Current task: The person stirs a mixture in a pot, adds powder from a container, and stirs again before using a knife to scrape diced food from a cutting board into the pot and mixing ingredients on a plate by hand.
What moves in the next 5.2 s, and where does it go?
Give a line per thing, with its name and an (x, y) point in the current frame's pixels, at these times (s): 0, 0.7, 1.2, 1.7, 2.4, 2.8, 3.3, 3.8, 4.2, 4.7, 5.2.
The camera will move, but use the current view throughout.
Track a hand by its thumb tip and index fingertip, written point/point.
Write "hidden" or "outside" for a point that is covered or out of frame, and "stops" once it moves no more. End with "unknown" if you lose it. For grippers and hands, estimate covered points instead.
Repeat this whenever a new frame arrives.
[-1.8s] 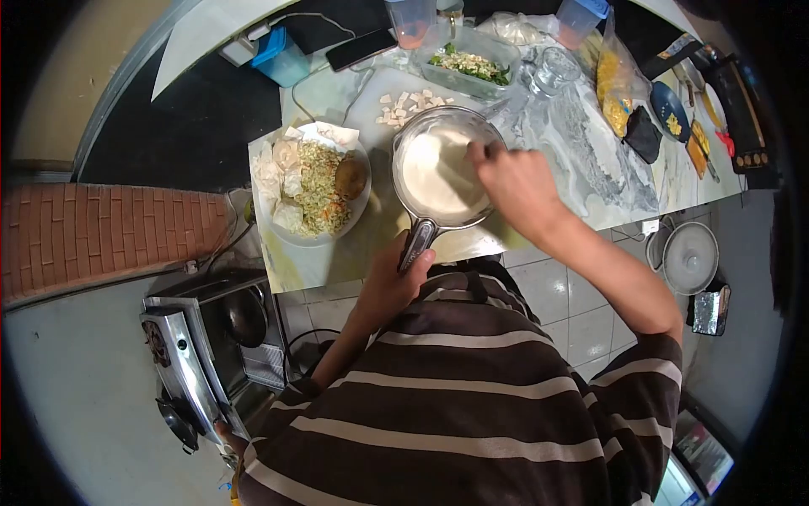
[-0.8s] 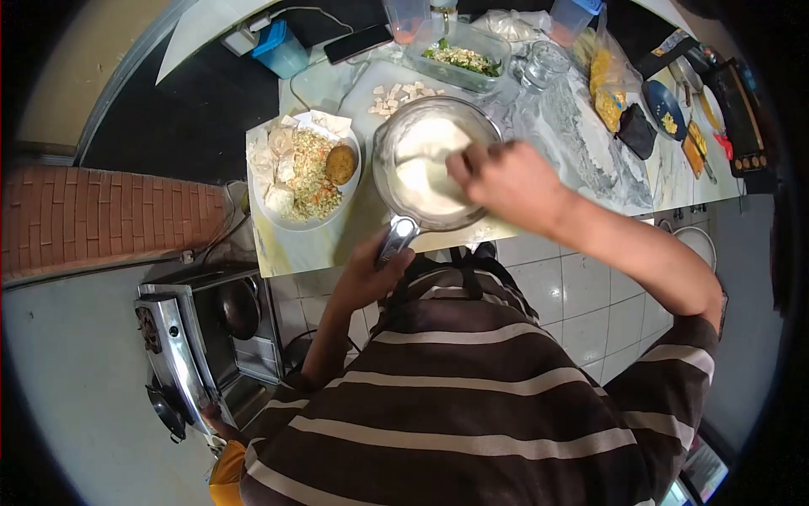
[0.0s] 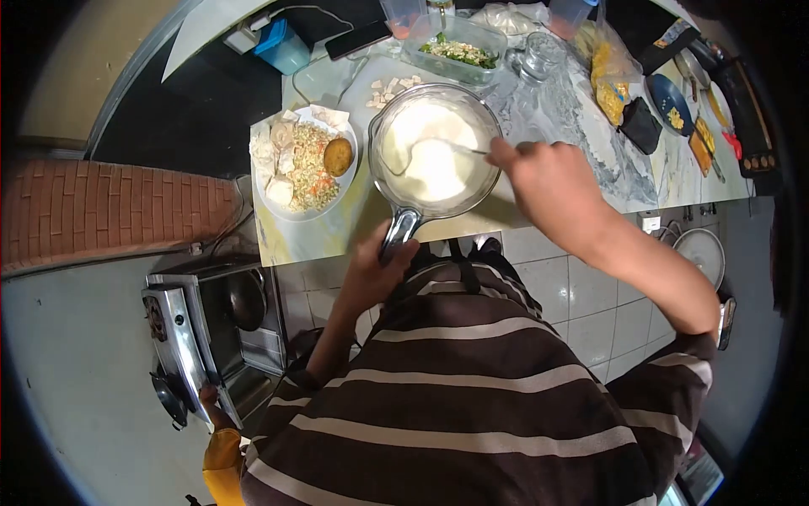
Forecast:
steel saucepan with batter: (436, 151) (460, 149) (461, 157) (464, 156) (436, 153) (427, 156) (442, 157) (458, 143) (470, 127) (472, 111) (476, 119)
metal spoon: (445, 144) (481, 122) (465, 158) (488, 183) (474, 174) (463, 174) (470, 179) (480, 186) (494, 163) (507, 143) (507, 131)
left hand: (415, 244)/(409, 239) (446, 241)/(431, 242) (448, 239)/(435, 239) (447, 240)/(436, 243) (430, 229)/(424, 232) (408, 236)/(405, 237) (417, 241)/(405, 244) (429, 228)/(423, 225) (442, 212)/(429, 215) (443, 191)/(426, 194) (447, 197)/(429, 199)
right hand: (513, 176)/(504, 160) (531, 157)/(526, 145) (493, 164)/(490, 168) (516, 183)/(515, 179) (508, 190)/(503, 183) (513, 186)/(509, 183) (520, 198)/(516, 196) (534, 205)/(521, 194) (548, 183)/(535, 175) (559, 158)/(550, 154) (555, 146)/(545, 136)

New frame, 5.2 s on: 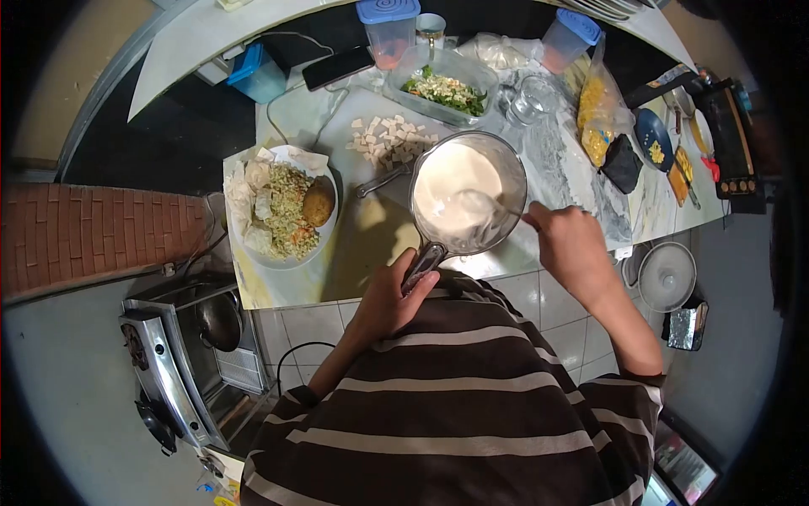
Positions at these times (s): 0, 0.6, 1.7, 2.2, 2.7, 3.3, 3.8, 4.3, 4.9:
steel saucepan with batter: (468, 192) (448, 184) (417, 168) (422, 176) (417, 180) (408, 167) (421, 174) (431, 179) (438, 183)
metal spoon: (498, 209) (479, 190) (448, 155) (440, 160) (428, 188) (421, 151) (445, 195) (478, 192) (478, 192)
left hand: (435, 275)/(416, 274) (433, 269)/(414, 269) (416, 255)/(401, 256) (420, 262)/(406, 260) (416, 261)/(402, 261) (411, 252)/(396, 249) (411, 254)/(400, 253) (416, 265)/(404, 262) (420, 270)/(406, 268)
right hand: (544, 228)/(535, 216) (496, 207)/(495, 199) (470, 179)/(470, 178) (468, 184)/(467, 184) (460, 195)/(454, 190) (449, 183)/(444, 175) (474, 203)/(474, 198) (468, 206)/(442, 181) (471, 206)/(441, 181)

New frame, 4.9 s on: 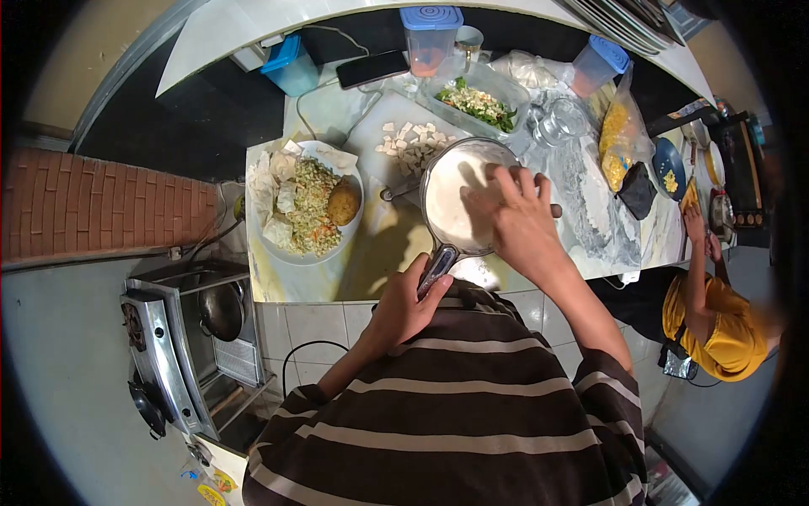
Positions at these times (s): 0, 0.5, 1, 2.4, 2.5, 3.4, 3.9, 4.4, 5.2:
steel saucepan with batter: (473, 195) (471, 195) (468, 193) (470, 189) (467, 187) (472, 187) (478, 200) (506, 219) (542, 197)
metal spoon: (522, 211) (522, 211) (522, 211) (522, 211) (522, 211) (513, 202) (534, 205) (552, 231) (565, 204)
left hand: (448, 278)/(433, 275) (445, 278)/(429, 278) (447, 277)/(432, 278) (447, 279)/(436, 284) (446, 279)/(438, 279) (452, 281)/(435, 281) (457, 289)/(442, 289) (489, 301)/(474, 299) (528, 258)/(516, 250)
right hand: (502, 220)/(476, 193) (527, 208)/(513, 173) (521, 229)/(507, 194) unknown

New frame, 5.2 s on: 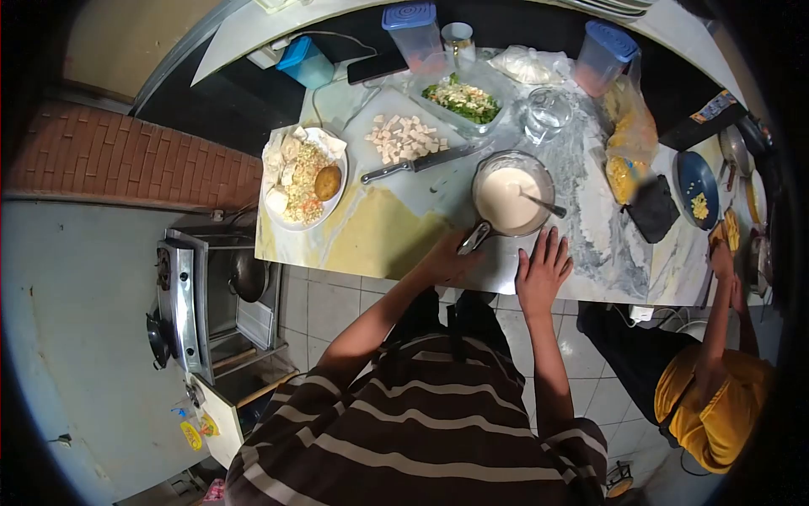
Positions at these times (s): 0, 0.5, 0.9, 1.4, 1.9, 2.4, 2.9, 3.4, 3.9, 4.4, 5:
steel saucepan with batter: (513, 194) (512, 193) (512, 193) (512, 193) (512, 193) (512, 191) (497, 182) (496, 181) (494, 179) (493, 180) (490, 188)
metal spoon: (541, 202) (541, 202) (541, 202) (541, 202) (541, 202) (536, 198) (505, 176) (486, 194) (491, 186) (507, 198) (477, 211)
left hand: (483, 255)/(476, 245) (409, 315)/(403, 270) (217, 268)/(243, 247) (271, 271)/(273, 243) (350, 222)/(351, 211) (474, 248)/(472, 241) (450, 221)/(443, 219) (448, 219)/(442, 218) (447, 219)/(440, 218) (442, 222)/(437, 219) (439, 232)/(434, 215)
right hand: (525, 253)/(547, 231) (416, 268)/(401, 250) (245, 311)/(235, 287) (282, 254)/(271, 244) (559, 240)/(570, 238) (548, 200)/(554, 211) (505, 189)/(507, 173) (489, 221)/(480, 199) (494, 213)/(485, 193) (505, 211)/(509, 197) (480, 209)/(482, 202)

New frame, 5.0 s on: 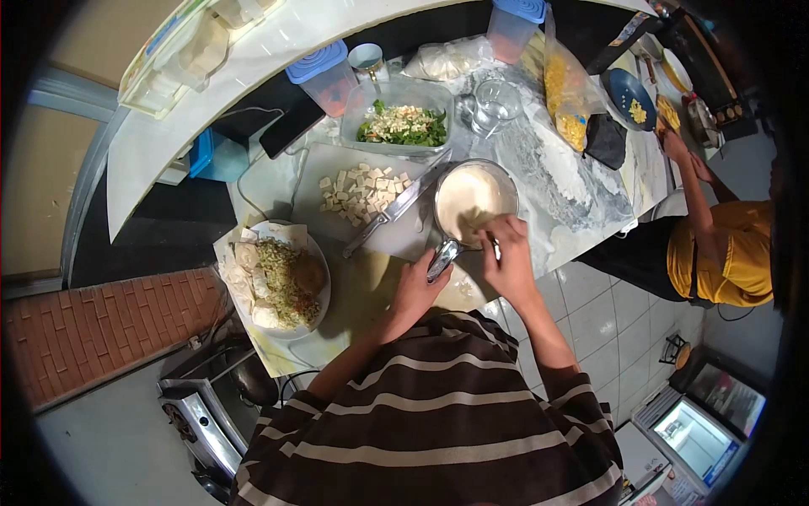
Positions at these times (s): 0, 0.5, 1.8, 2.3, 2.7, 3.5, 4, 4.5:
steel saucepan with batter: (477, 204) (474, 208) (476, 207) (485, 208) (496, 200) (534, 170) stops
metal spoon: (488, 237) (477, 200) (501, 203) (552, 162) stops
white plastic cutting board: (365, 199) (365, 199) (365, 199) (365, 199) (365, 199) (365, 199) (368, 200) (397, 206)
left hand: (453, 269)/(435, 254) (449, 274)/(429, 255) (456, 275)/(443, 268) (458, 296)/(451, 264) (455, 293)/(448, 276) (389, 282)/(382, 273) (377, 283)/(370, 275) (364, 280)/(355, 270)
right hand: (491, 234)/(489, 227) (484, 213)/(479, 205) (505, 215)/(510, 203) (475, 276)/(469, 271) (484, 259)/(479, 257) (553, 237)/(562, 225) (423, 258)/(416, 237) (460, 250)/(463, 236)

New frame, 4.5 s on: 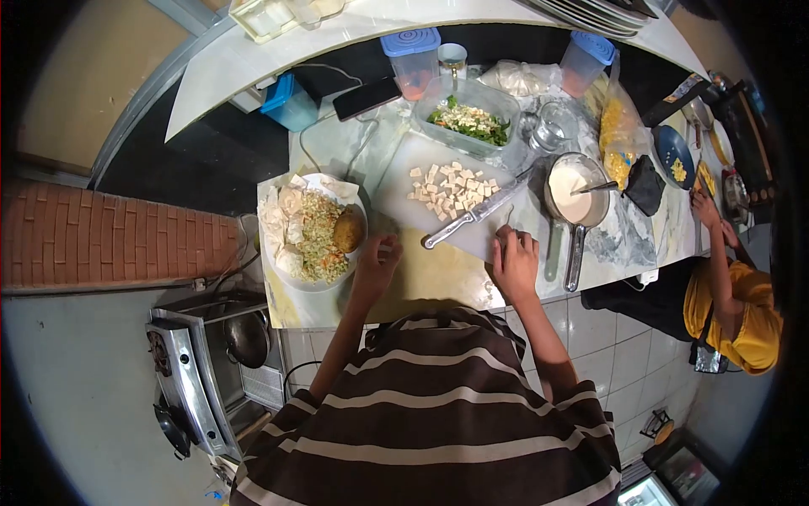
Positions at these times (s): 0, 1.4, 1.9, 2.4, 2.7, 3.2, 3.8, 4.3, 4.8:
kitchen knife: (480, 210) (483, 211) (484, 211) (504, 228) (515, 222) (518, 234) (509, 258) (530, 285) (523, 249)
white plastic cutting board: (446, 194) (440, 210) stops
left hand: (401, 247)/(394, 238) (425, 262)/(397, 229) stops
right hand: (497, 243)/(503, 232) (458, 251)/(483, 229) (461, 253)/(484, 229) (490, 279)/(509, 255) (505, 277)/(525, 255) (529, 275)/(520, 284) (523, 302)/(514, 326) (551, 332)/(547, 356) (535, 293)/(542, 305)

